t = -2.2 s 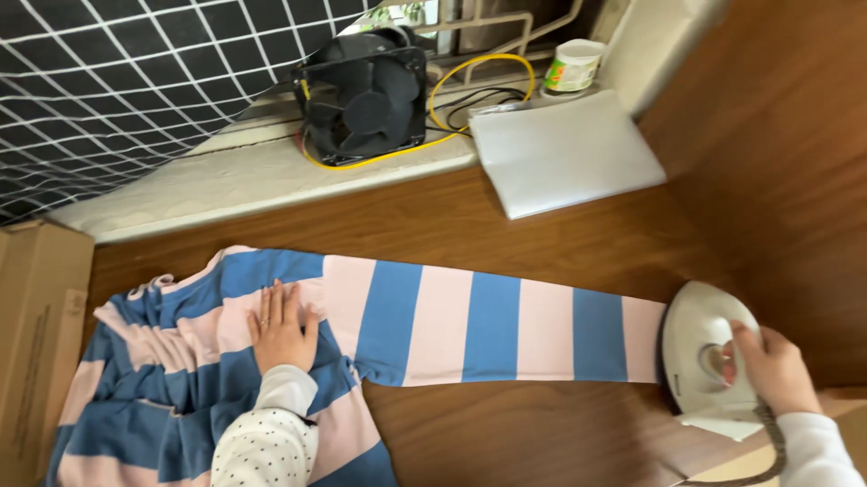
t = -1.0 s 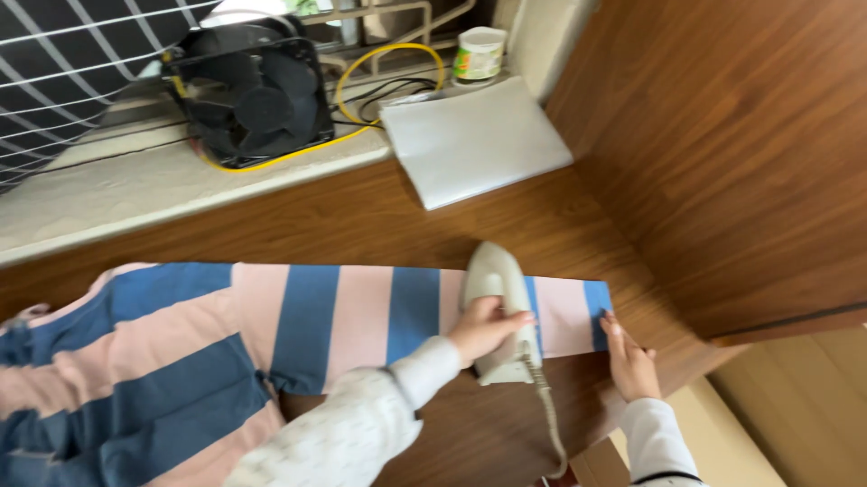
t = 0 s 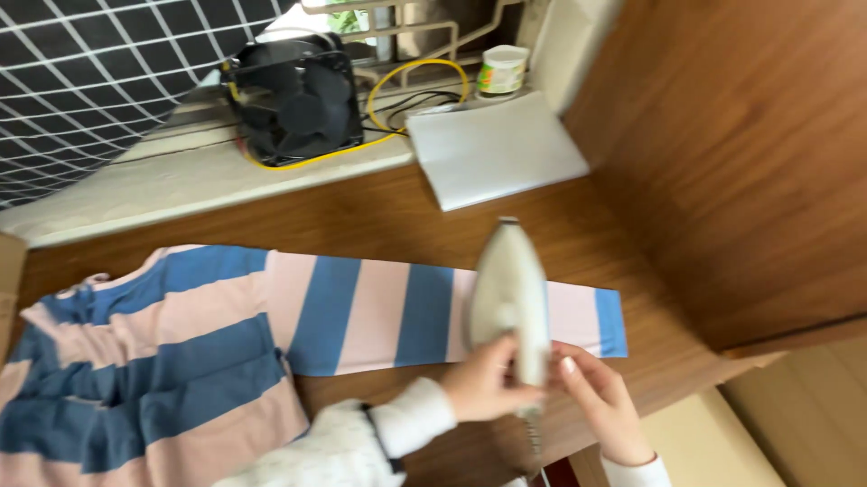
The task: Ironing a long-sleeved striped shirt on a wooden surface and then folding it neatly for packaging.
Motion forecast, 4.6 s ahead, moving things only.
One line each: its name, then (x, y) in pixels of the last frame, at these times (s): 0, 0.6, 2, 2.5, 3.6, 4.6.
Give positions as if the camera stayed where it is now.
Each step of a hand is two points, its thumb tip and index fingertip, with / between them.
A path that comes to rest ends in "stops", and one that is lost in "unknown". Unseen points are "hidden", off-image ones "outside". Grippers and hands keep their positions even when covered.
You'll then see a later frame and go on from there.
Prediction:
white corded iron: (509, 304) (749, 323) hidden hidden hidden hidden
pink and blue striped long-sleeved shirt: (163, 372) (163, 372) (203, 356) (360, 242) (366, 236) (304, 237)
left hand: (534, 395)/(537, 348) (732, 387)/(754, 365) (269, 460)/(258, 431) outside outside (112, 472)/(54, 471)
right hand: (565, 368)/(550, 346) (744, 387)/(755, 356) (170, 455)/(129, 401) (418, 291)/(401, 251) (375, 214)/(363, 195) (348, 199)/(342, 171)

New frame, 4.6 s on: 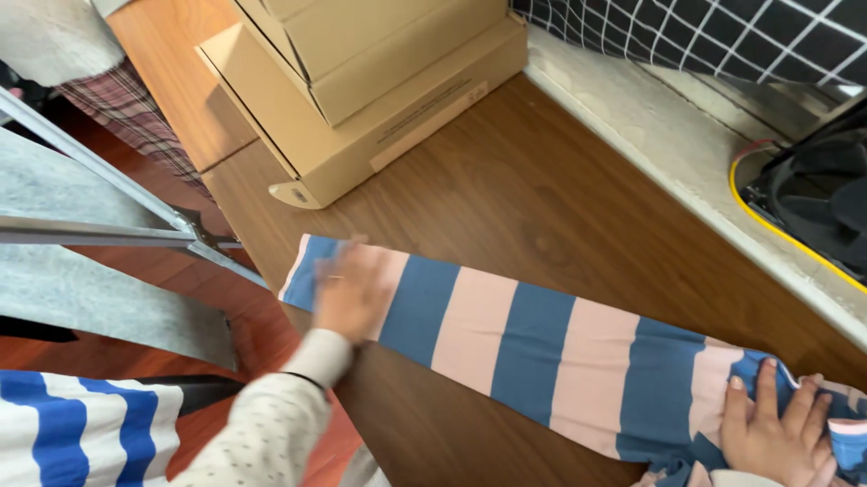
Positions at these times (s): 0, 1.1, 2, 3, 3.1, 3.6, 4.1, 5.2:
white corded iron: hidden outside outside (517, 381) (583, 407) (652, 441) (665, 442) (247, 303)
pink and blue striped long-sleeved shirt: (691, 406) outside stops
left hand: (390, 290)/(383, 253) outside (350, 330)/(355, 297) (305, 310)/(321, 269) (303, 311)/(320, 269) (342, 296)/(345, 260) (718, 457)/(707, 461) (259, 285)/(272, 279)
right hand: (734, 387)/(776, 368) outside outside (543, 352)/(540, 358) (616, 378)/(608, 386) (737, 457)/(734, 437) outside/(689, 472) (658, 438)/(677, 423)

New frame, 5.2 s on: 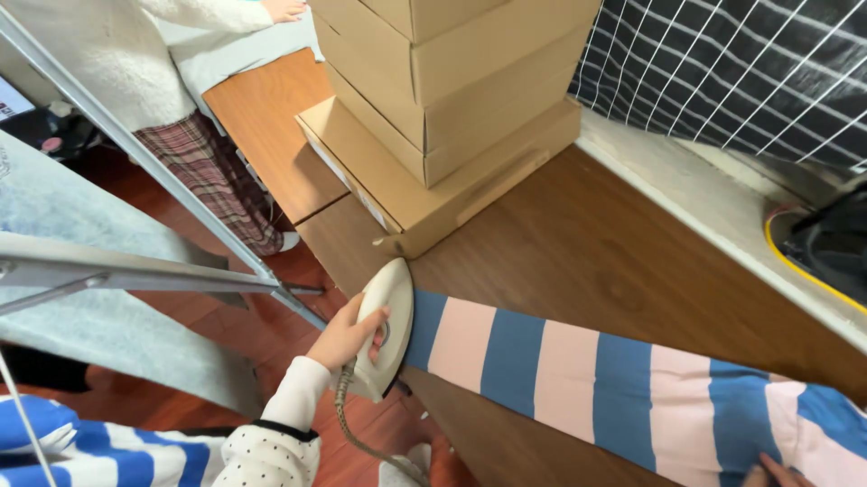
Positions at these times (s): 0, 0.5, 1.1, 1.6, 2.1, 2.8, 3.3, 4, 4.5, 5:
white corded iron: (385, 329) (459, 247) (477, 230) (459, 240) (464, 262) stops
pink and blue striped long-sleeved shirt: (752, 426) (771, 475) outside outside outside outside outside outside outside outside
left hand: (384, 314)/(388, 310) (437, 295)/(448, 265) (449, 273)/(456, 243) (438, 281)/(435, 257) (557, 452)/(554, 429) outside outside outside (451, 476)/(466, 467) (857, 153)/(864, 131)
right hand: (726, 451)/(742, 435) (629, 448)/(680, 427) outside outside outside outside outside outside unknown

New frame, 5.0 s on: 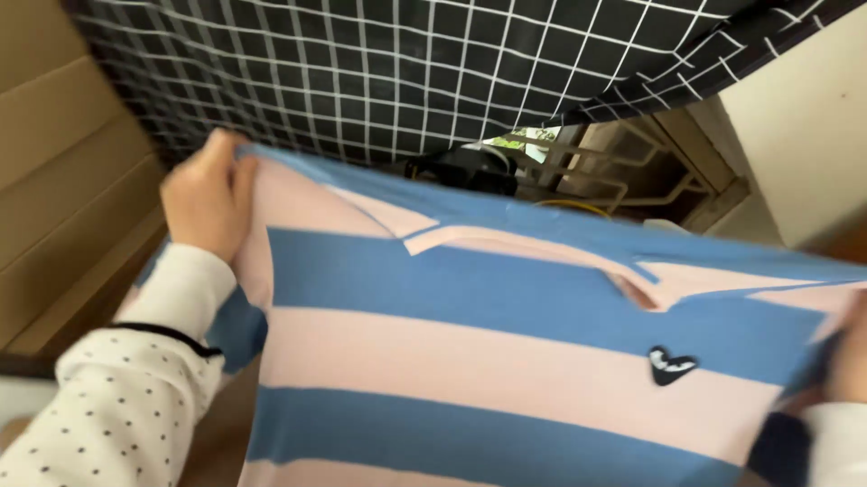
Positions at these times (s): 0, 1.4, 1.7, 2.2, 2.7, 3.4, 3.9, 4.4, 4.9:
pink and blue striped long-sleeved shirt: (515, 358) (476, 432) (473, 436) (468, 455) (469, 455) (485, 429) (466, 411) (475, 430) (477, 437)
left hand: (250, 164)/(240, 150) outside outside outside outside outside (93, 475)/(76, 477) outside (335, 390)/(351, 399)

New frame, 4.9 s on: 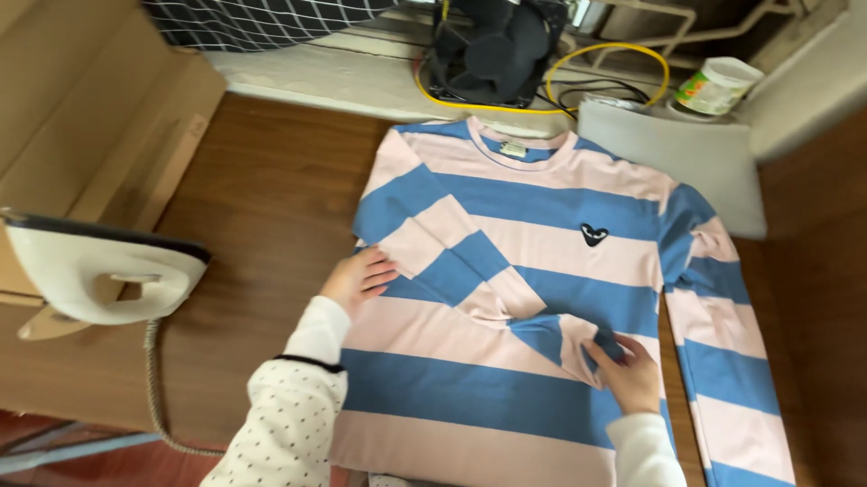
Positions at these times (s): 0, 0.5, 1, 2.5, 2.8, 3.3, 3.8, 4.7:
pink and blue striped long-sleeved shirt: (508, 291) (505, 296) (494, 307) (493, 306) (493, 306) (489, 308) (504, 325) (489, 294)
left hand: (371, 247)/(386, 258) (361, 207)/(383, 216) (357, 225)/(360, 230) (413, 192)/(392, 155) (410, 248)/(388, 212) (533, 390)/(527, 345) (543, 324)/(552, 317) (469, 361)/(446, 356)
right hand: (592, 343)/(612, 340) (753, 390)/(775, 375) outside (527, 389)/(555, 359) (592, 470)/(625, 439) (762, 486)/outside outside (672, 300)/(641, 319)

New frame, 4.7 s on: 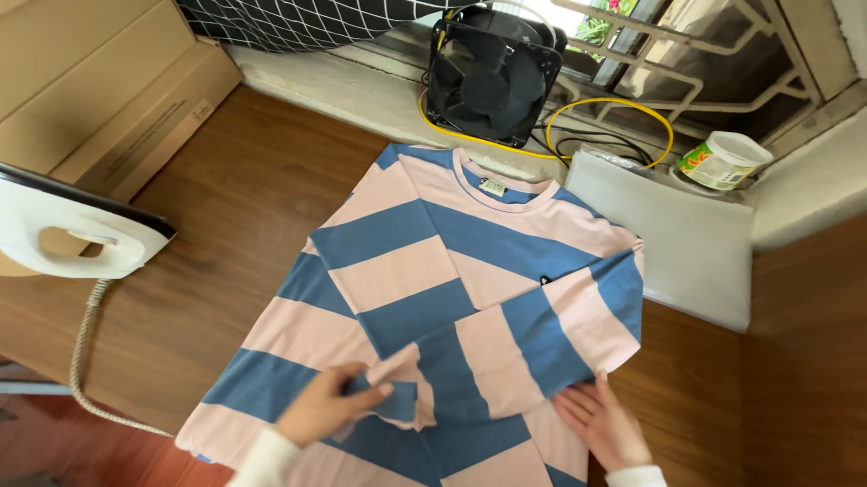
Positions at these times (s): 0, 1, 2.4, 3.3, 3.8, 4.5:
pink and blue striped long-sleeved shirt: (440, 325) (460, 317) (439, 299) (439, 299) (457, 254) (403, 346)
left hand: (383, 391)/(369, 380) (251, 403)/(242, 402) (238, 401)/(215, 380) (235, 334)/(208, 311) (380, 152)/(370, 146) (200, 245)/(209, 231)
right hand: (607, 369)/(579, 382) (623, 319)/(627, 337) (541, 314)/(563, 283) (593, 235)/(620, 204) (599, 231)/(608, 232) (702, 432)/(691, 401)

